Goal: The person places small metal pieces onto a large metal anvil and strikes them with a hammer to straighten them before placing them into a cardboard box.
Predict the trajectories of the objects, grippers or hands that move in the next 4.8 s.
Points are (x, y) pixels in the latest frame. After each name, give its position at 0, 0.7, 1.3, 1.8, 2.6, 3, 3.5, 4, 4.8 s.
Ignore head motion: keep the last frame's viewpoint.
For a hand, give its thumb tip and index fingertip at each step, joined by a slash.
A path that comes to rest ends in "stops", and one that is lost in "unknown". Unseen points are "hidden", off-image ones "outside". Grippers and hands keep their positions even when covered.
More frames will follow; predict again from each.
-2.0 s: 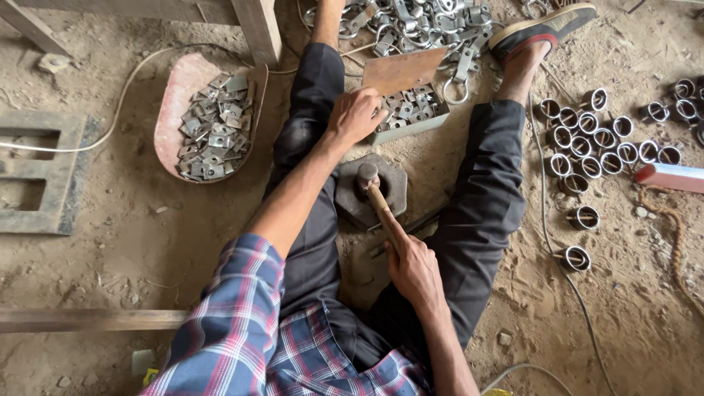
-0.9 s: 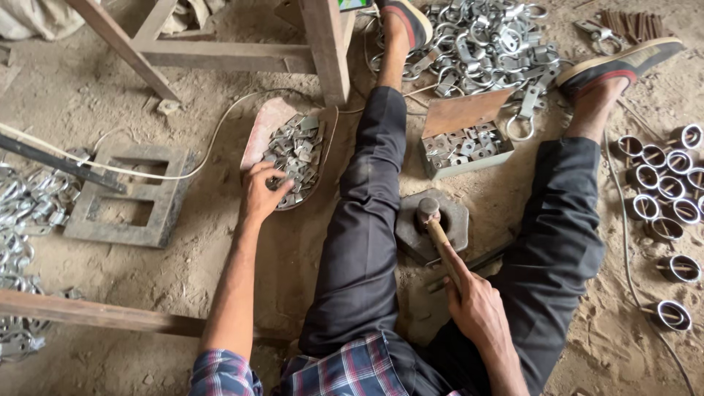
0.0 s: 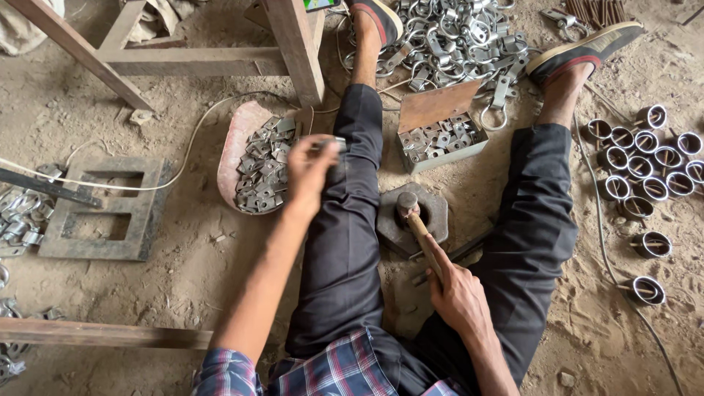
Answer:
wooden-handled hammer: (421, 233) (437, 220) (438, 216) (439, 216) (437, 215) (436, 215) (436, 214) (437, 215) (422, 237)
small square metal piece with hole: (333, 145) (390, 174) (400, 187) (406, 190) (404, 184) (410, 179) (406, 171) (409, 173) (395, 192)
left hand: (333, 148)/(330, 141) (386, 169)/(389, 162) (402, 191)/(399, 183) (405, 194)/(404, 180) (407, 188)/(407, 173) (412, 182)/(408, 175) (407, 184)/(405, 180) stops
right hand: (430, 274)/(431, 232) (434, 259)/(443, 219) (435, 258)/(446, 216) (437, 257)/(446, 216) (434, 256)/(445, 217) (434, 254)/(445, 217) (435, 254)/(447, 216) (436, 254)/(448, 217) (432, 263)/(437, 232)

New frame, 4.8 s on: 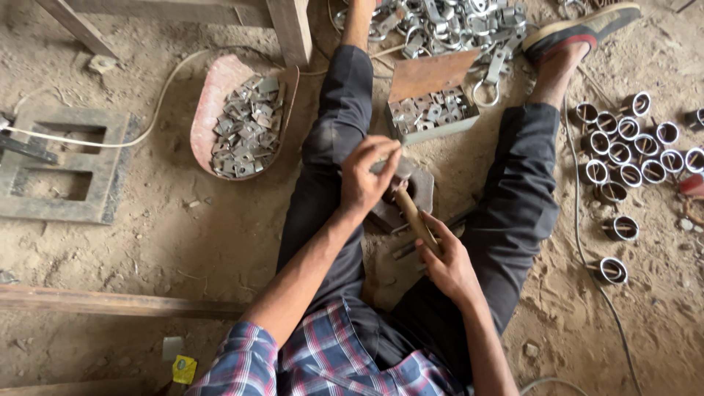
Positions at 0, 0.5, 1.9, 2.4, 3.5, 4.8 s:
wooden-handled hammer: (411, 211) (426, 208) stops
small square metal piece with hole: (387, 163) (448, 211) (434, 213) (432, 221) (439, 208) (455, 225)
left hand: (400, 151)/(398, 144) (436, 205)/(439, 204) (419, 203)/(423, 209) (419, 210)/(423, 216) (435, 211)/(445, 200) (447, 225)/(451, 216)
right hand: (419, 238)/(426, 207) (447, 222)/(448, 209) (439, 217)/(435, 210) (438, 224)/(431, 219) (454, 224)/(440, 227) (459, 227)/(450, 238)

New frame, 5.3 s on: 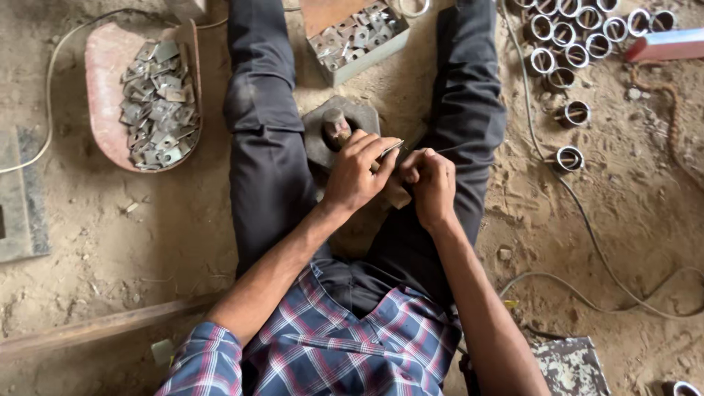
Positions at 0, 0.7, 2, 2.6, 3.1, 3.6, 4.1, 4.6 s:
wooden-handled hammer: (364, 158) (364, 158) (315, 139) (304, 133) (293, 114) (284, 116) (293, 122) (298, 116)
small square metal piece with hole: (394, 146) (397, 157) (341, 79) (345, 85) (346, 84) (346, 83) (346, 82) (352, 85)
left hand: (396, 152)/(396, 141) (397, 169)/(400, 140) (324, 79)/(333, 77) (333, 80)/(334, 77) (334, 85)/(336, 81) (335, 85)/(339, 76) (340, 80)/(341, 69) (345, 86)/(343, 77)
right hand: (425, 152)/(406, 166) (403, 152)/(402, 154) (369, 177)/(358, 133) (366, 171)/(360, 132) (361, 154)/(355, 114) (354, 151)/(343, 109) (360, 158)/(358, 118) (361, 153)/(360, 115)

